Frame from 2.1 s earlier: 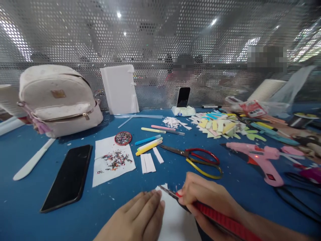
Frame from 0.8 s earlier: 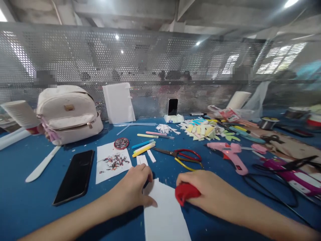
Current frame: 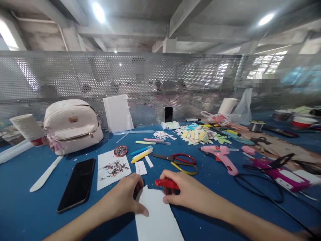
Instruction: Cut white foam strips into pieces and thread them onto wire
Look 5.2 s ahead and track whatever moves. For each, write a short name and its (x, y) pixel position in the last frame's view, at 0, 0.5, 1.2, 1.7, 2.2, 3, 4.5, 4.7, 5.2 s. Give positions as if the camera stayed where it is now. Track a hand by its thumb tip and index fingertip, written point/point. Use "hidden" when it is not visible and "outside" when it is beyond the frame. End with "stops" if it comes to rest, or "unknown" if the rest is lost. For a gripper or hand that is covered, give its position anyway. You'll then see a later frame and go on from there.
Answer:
red utility knife: (167, 184) (166, 156) (165, 156) (173, 151) (181, 137) (168, 188) (167, 191) stops
white foam sheet: (157, 218) (168, 189) (167, 184) (184, 171) (179, 163) stops
small white foam piece: hidden hidden (144, 184) (143, 177) (144, 176) (138, 170) stops
left hand: (148, 218)/(142, 190) (154, 178)/(149, 178) (149, 179)/(150, 183) (144, 171)/(146, 172) (145, 175)/(142, 176) (135, 168)/(132, 174) stops
right hand: (166, 202)/(163, 188) (159, 170)/(164, 167) (158, 168)/(163, 166) (171, 161)/(175, 160) (169, 134)/(164, 142) (158, 186)/(159, 183) (160, 185)/(158, 189) (159, 185)/(158, 188) (158, 183)/(158, 187)

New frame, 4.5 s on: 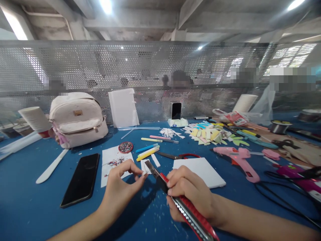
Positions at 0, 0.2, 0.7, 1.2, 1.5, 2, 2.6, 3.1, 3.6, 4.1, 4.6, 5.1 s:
red utility knife: (182, 201) (181, 201) (180, 201) (185, 197) (192, 189) (178, 186) (172, 146) (170, 124) (195, 149) (183, 196) (181, 183) (188, 175)
small white foam piece: (144, 173) (144, 172) (146, 172) (143, 170) (143, 170) (157, 190) (158, 191) (156, 190) (154, 181) (145, 174) (155, 209) (155, 193)
left hand: (144, 171)/(140, 177) (143, 171)/(140, 178) (144, 171)/(141, 178) (141, 168)/(140, 173) (141, 168)/(140, 173) (157, 186)/(155, 189) (156, 190)/(154, 192) (156, 189)/(152, 188) (150, 178)/(146, 178) (146, 175)/(143, 175) (154, 185)/(153, 183) (154, 199)/(157, 188)
right hand: (173, 192)/(171, 198) (171, 191)/(171, 197) (170, 190)/(171, 195) (171, 187)/(174, 189) (176, 175)/(177, 176) (159, 191)/(156, 176) (168, 148)/(162, 145) (169, 125)/(169, 122) (173, 142)/(172, 148) (171, 192)/(170, 189) (168, 178)/(164, 171) (170, 173)/(162, 168)

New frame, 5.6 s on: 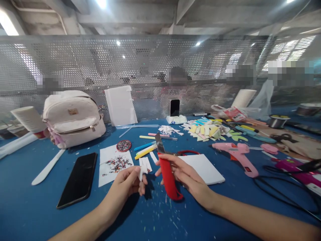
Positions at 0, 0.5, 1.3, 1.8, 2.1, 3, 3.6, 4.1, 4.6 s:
red utility knife: (167, 172) (166, 178) (162, 180) (162, 180) (162, 177) (162, 187) (160, 187) (161, 184) (162, 182)
small white foam piece: (142, 173) (137, 168) (136, 171) (136, 169) (137, 169) (141, 176) stops
left hand: (144, 167)/(147, 181) (143, 167)/(143, 175) (139, 172)/(144, 172) (136, 173)/(144, 168) (139, 172)/(144, 171) (143, 170)/(139, 184) (145, 171)/(140, 184) (146, 173)/(141, 185) (144, 174)/(140, 188)
right hand: (174, 167)/(161, 157) (164, 185)/(159, 169) (162, 187)/(156, 177) (161, 186)/(156, 178) (162, 183)/(156, 175) (161, 196)/(156, 184) (162, 195)/(155, 183) (163, 191)/(157, 180) (164, 188)/(158, 177)

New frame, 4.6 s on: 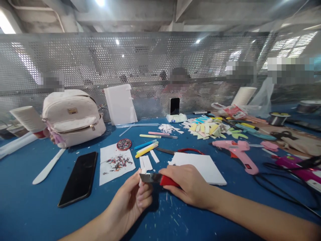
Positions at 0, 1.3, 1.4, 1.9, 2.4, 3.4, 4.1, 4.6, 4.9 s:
red utility knife: (163, 179) (167, 179) (164, 184) (163, 187) (162, 186) (162, 185) (164, 183) (175, 169) (176, 171)
small white foam piece: (143, 173) (143, 176) (143, 175) (145, 177) (144, 176) (144, 175) (144, 176) (147, 180) (158, 187)
left hand: (145, 172)/(140, 186) (146, 173)/(141, 186) (147, 175)/(141, 186) (147, 173)/(142, 185) (146, 173)/(142, 184) (147, 174)/(142, 184) (146, 176)/(142, 188) (149, 173)/(148, 188) (158, 180)/(160, 196)
right hand: (164, 185)/(158, 175) (168, 186)/(161, 173) (167, 192)/(159, 178) (166, 193)/(159, 180) (166, 193)/(159, 181) (165, 191)/(159, 179) (168, 190)/(161, 177) (166, 173)/(166, 165) (162, 192)/(167, 170)

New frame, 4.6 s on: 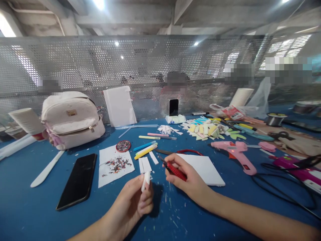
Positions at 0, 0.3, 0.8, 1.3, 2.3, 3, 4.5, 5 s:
red utility knife: (174, 170) (174, 172) (175, 170) (175, 169) (160, 163) (153, 162) (156, 159) (159, 136)
small white foam piece: (146, 181) (157, 189) (158, 190) (158, 190) (176, 236) (171, 233) stops
left hand: (147, 175)/(147, 189) (157, 181)/(159, 197) (158, 183)/(161, 198) (158, 183)/(161, 199) (176, 231)/outside (171, 235)/outside (172, 237)/outside (173, 237)/outside
right hand: (164, 174)/(164, 166) (161, 194)/(166, 171) (162, 189)/(167, 169) (164, 184)/(167, 173) (159, 172)/(155, 164) (155, 171)/(148, 162) (156, 170)/(150, 160) (158, 145)/(153, 137)

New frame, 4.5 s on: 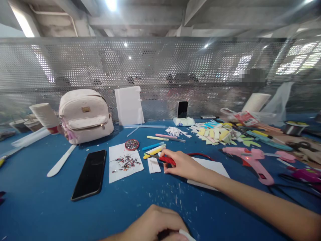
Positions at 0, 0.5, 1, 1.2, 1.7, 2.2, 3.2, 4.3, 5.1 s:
red utility knife: (167, 161) (170, 138) (178, 119) (179, 120) (180, 147) (179, 165) (175, 180) (172, 177) (173, 175)
small white foam piece: (187, 235) (189, 236) (189, 233) (174, 197) (165, 179) (166, 180) (156, 174) (155, 171) (155, 171)
left hand: (192, 239)/outside (194, 240)/outside (189, 226)/outside (180, 199)/(181, 209) (173, 186)/(173, 186) (176, 188)/(172, 189) (156, 170)/(154, 181) stops
right hand: (167, 171)/(161, 161) (168, 146)/(164, 139) (175, 123)/(175, 119) (176, 123)/(177, 119) (171, 154)/(173, 151) (169, 179)/(171, 167) (177, 187)/(172, 177) (175, 182)/(171, 172) (176, 180)/(172, 170)

